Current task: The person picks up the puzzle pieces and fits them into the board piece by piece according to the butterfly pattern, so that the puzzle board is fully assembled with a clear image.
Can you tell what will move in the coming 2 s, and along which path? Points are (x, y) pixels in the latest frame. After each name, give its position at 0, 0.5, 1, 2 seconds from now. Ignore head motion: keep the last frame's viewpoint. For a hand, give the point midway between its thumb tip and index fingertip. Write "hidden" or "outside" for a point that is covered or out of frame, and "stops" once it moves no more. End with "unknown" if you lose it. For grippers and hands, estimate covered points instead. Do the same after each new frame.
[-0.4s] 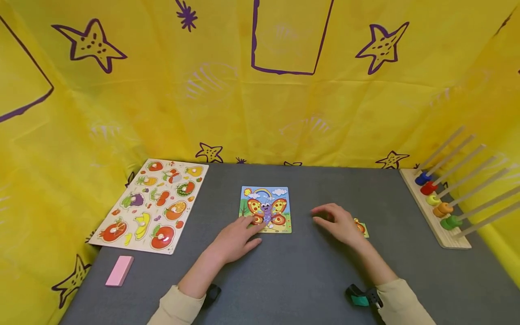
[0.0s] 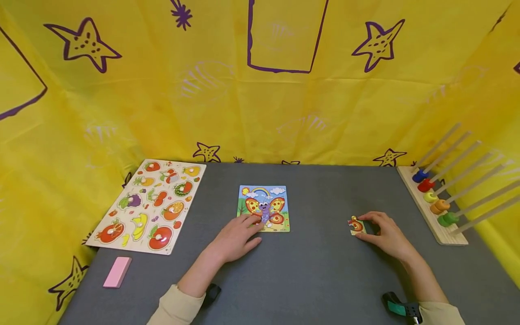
small butterfly puzzle piece: (357, 226) (326, 220) (278, 217) (276, 221)
right hand: (357, 229) (329, 218) (281, 216) (278, 217)

